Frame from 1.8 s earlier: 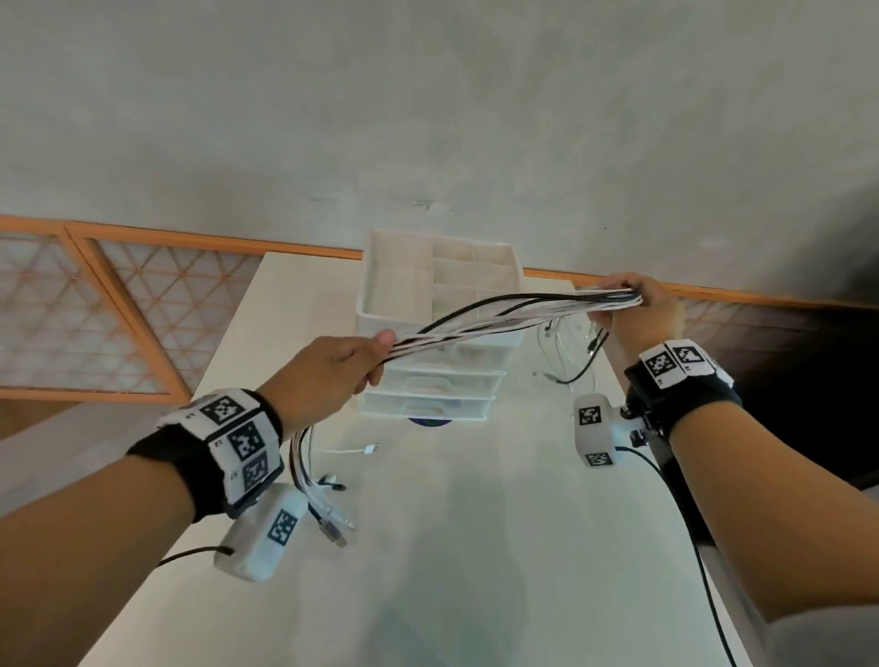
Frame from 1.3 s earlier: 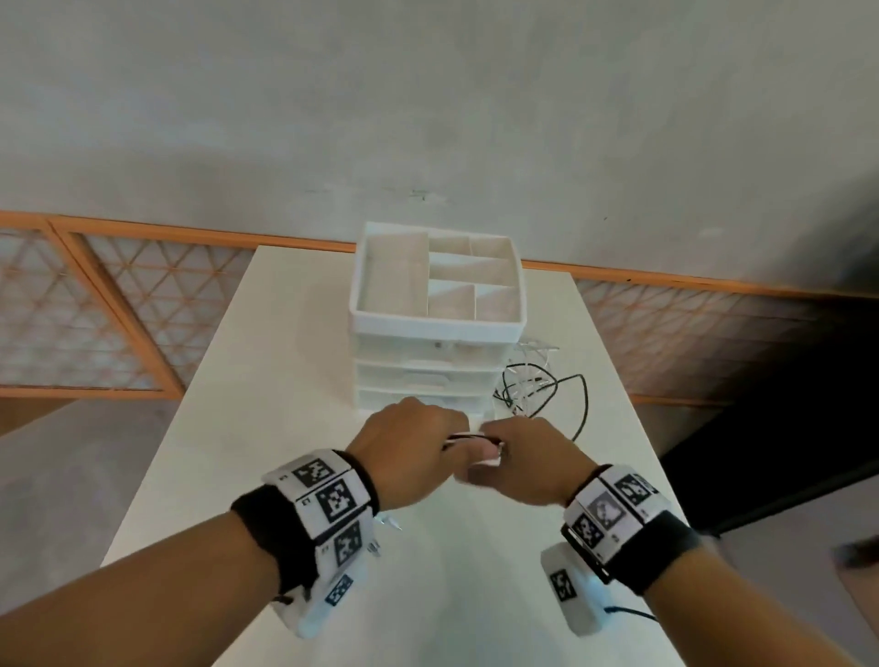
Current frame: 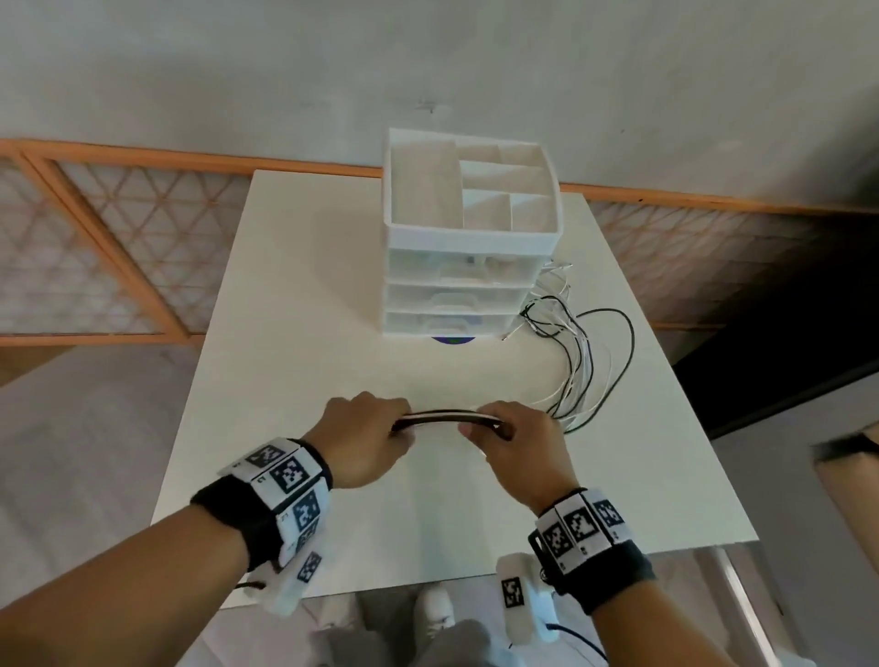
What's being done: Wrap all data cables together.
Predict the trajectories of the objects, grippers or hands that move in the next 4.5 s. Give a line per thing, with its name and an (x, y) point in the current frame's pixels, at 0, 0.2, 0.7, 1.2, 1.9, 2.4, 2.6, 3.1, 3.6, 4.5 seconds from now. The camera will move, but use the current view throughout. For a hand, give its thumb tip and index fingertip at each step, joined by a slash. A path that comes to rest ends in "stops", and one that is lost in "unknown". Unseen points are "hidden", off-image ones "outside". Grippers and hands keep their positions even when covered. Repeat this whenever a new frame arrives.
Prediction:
bundle of black and white data cables: (460, 417) (450, 441) (445, 450) (458, 466) (414, 440) (427, 435) (421, 437) (441, 414) (415, 419) (433, 434)
left hand: (410, 428)/(400, 440) (401, 443)/(390, 457) (437, 460)/(419, 460) (370, 371)/(423, 438) (404, 403)/(403, 421) (424, 390)/(408, 422) (420, 401)/(404, 424) (410, 411)/(396, 402) (374, 387)/(391, 401) (380, 378)/(356, 387)
right hand: (462, 423)/(468, 424) (441, 448)/(450, 456) (441, 454)/(408, 434) (421, 460)/(394, 425) (388, 456)/(407, 435) (390, 446)/(425, 428) (379, 455)/(427, 428) (429, 416)/(433, 430) (407, 428)/(396, 397) (413, 423)/(428, 456)

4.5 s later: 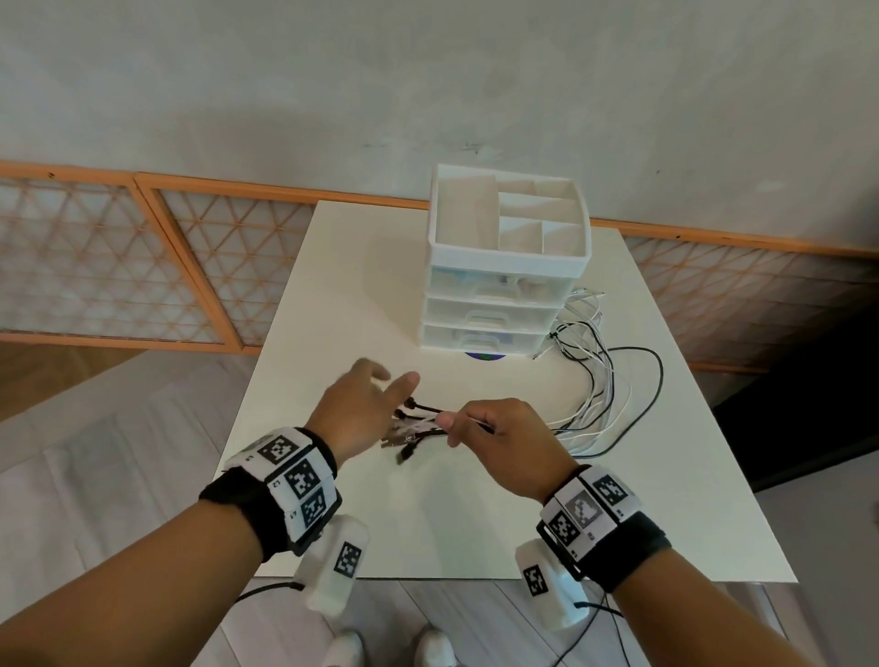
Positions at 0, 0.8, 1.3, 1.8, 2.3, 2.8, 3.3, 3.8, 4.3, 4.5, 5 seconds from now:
bundle of black and white data cables: (460, 425) (458, 375) (474, 286) (421, 343) (437, 349) (441, 348) (417, 328) (380, 313) (408, 310) (412, 351) (443, 358)
left hand: (416, 372)/(394, 381) (453, 343)/(421, 394) (411, 274)/(427, 335) (458, 325)/(441, 361) (463, 363)/(448, 381) (458, 369)/(450, 383) (480, 303)/(419, 342) (437, 259)/(379, 311) (469, 261)/(415, 308) (459, 337)/(396, 363) (464, 383)/(438, 387)
right hand: (442, 412)/(454, 445) (479, 386)/(459, 367) (522, 336)/(498, 340) (482, 364)/(453, 338) (460, 332)/(433, 318) (462, 340)/(437, 331) (417, 441)/(409, 392) (532, 403)/(550, 391) (415, 418)/(426, 392) (483, 393)/(508, 407) (489, 347)/(516, 363)

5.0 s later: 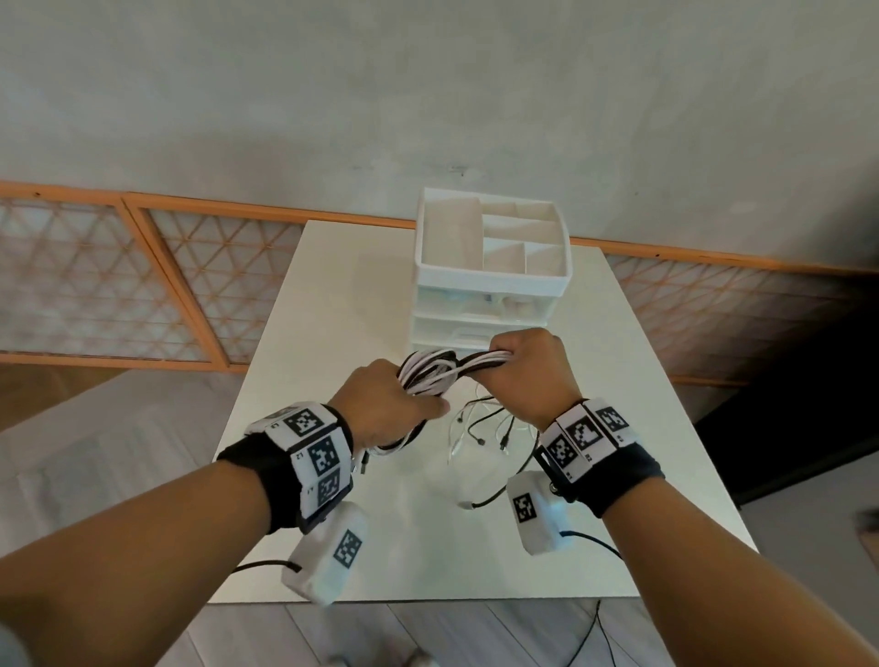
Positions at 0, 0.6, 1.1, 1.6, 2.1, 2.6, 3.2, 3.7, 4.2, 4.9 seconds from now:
bundle of black and white data cables: (429, 377) (387, 358) (380, 347) (366, 311) (397, 302) (395, 344) (446, 377) (414, 340) (396, 348) (377, 345)
left hand: (449, 402)/(424, 406) (420, 323)/(405, 368) (410, 327)/(410, 333) (394, 272)/(399, 283) (432, 278)/(435, 292) (435, 318)/(423, 333) (468, 401)/(457, 391) (416, 347)/(421, 347) (460, 313)/(450, 337) (424, 319)/(421, 329)
right hand: (473, 366)/(500, 381) (482, 348)/(475, 354) (425, 416)/(412, 371) (492, 382)/(498, 370) (413, 396)/(433, 411) (459, 425)/(486, 449) (484, 371)/(498, 382) (469, 362)/(448, 382) (419, 364)/(407, 345) (410, 385)/(419, 319)

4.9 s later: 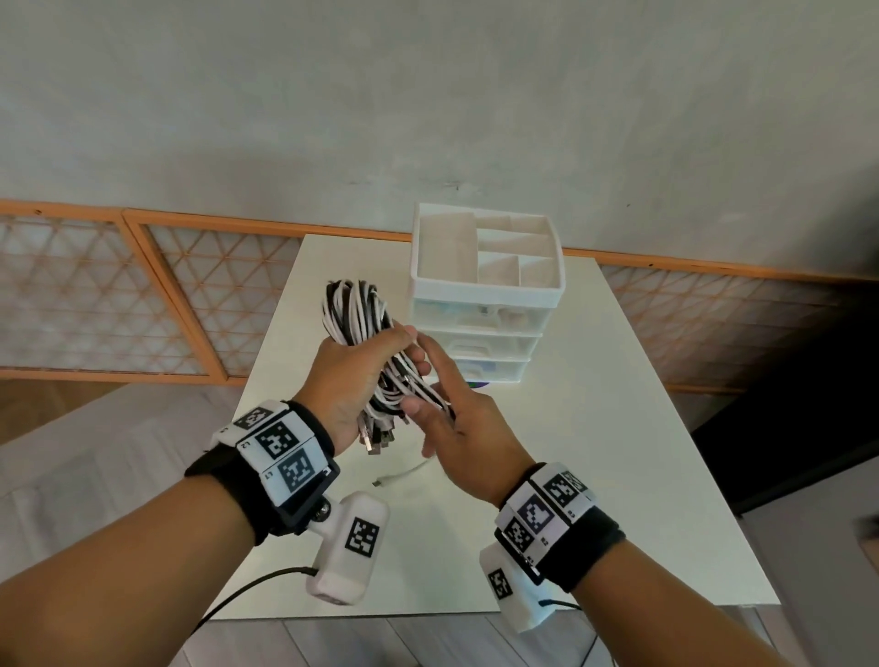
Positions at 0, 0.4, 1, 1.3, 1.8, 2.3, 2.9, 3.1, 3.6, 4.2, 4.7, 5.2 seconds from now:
bundle of black and white data cables: (374, 358) (363, 346) (438, 406) (429, 400) (394, 380) (403, 386) (395, 376) (398, 373) (386, 372) (405, 375) (389, 378) (380, 364)
left hand: (420, 332)/(417, 342) (408, 344)/(404, 329) (478, 436)/(470, 413) (460, 430)/(458, 409) (426, 390)/(416, 384) (439, 400)/(434, 382) (440, 373)/(442, 379) (449, 350)/(448, 362) (435, 349)/(438, 357) (448, 376)/(443, 376) (420, 380)/(426, 371) (412, 371)/(429, 352)
right hand: (407, 397)/(415, 332) (425, 415)/(428, 421) (462, 402)/(455, 361) (452, 407)/(444, 350) (463, 383)/(463, 407) (449, 361)/(434, 364) (443, 364)/(428, 345) (434, 368)/(434, 337) (420, 378)/(415, 376) (420, 401)/(429, 388) (427, 378)/(436, 365) (401, 397)/(398, 325)

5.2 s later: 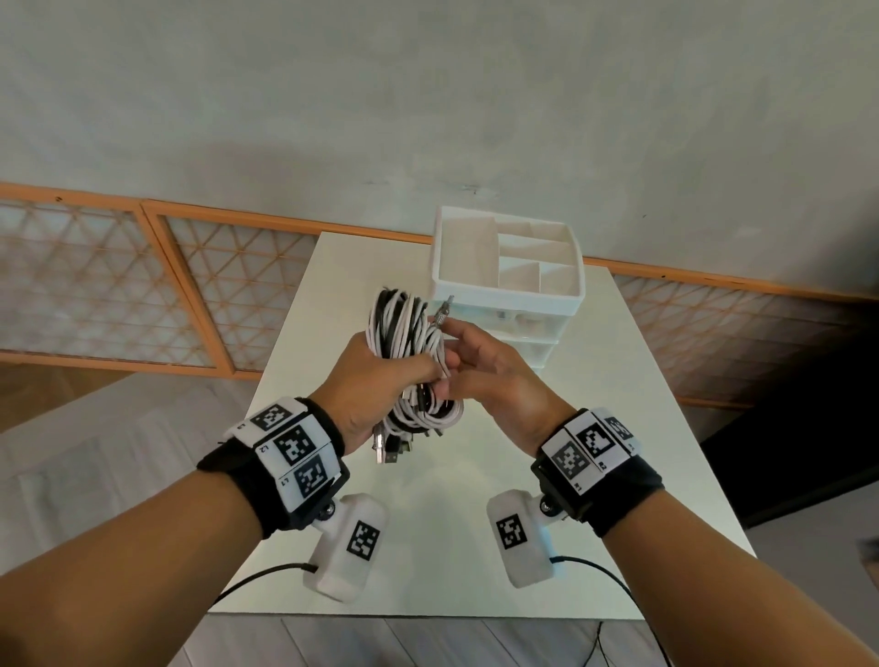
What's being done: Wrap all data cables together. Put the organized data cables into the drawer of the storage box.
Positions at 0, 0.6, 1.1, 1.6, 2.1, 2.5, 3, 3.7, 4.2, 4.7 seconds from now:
bundle of black and white data cables: (408, 366) (433, 349) (510, 339) (506, 380) (542, 357) (550, 332) (493, 326) (484, 371) (498, 370) (495, 365)
translucent plastic drawer: hidden hidden hidden (496, 355) (502, 360) (490, 373) (490, 385) (494, 365) (494, 365) (498, 353)
left hand: (441, 374)/(458, 355) (459, 368)/(459, 345) (533, 361)/(526, 340) (532, 392)/(523, 382) (496, 343)/(493, 342) (512, 399)/(507, 395) (480, 424)/(479, 395) (485, 377)/(494, 373) (483, 374)/(485, 369) (481, 371)/(481, 354)
right hand: (430, 399)/(425, 328) (408, 394)/(427, 322) (498, 378)/(510, 322) (502, 414)/(507, 363) (534, 385)/(542, 337) (544, 364)/(549, 317) (503, 355)/(492, 303) (483, 399)/(474, 363) (506, 420)/(494, 384) (496, 399)/(499, 376)

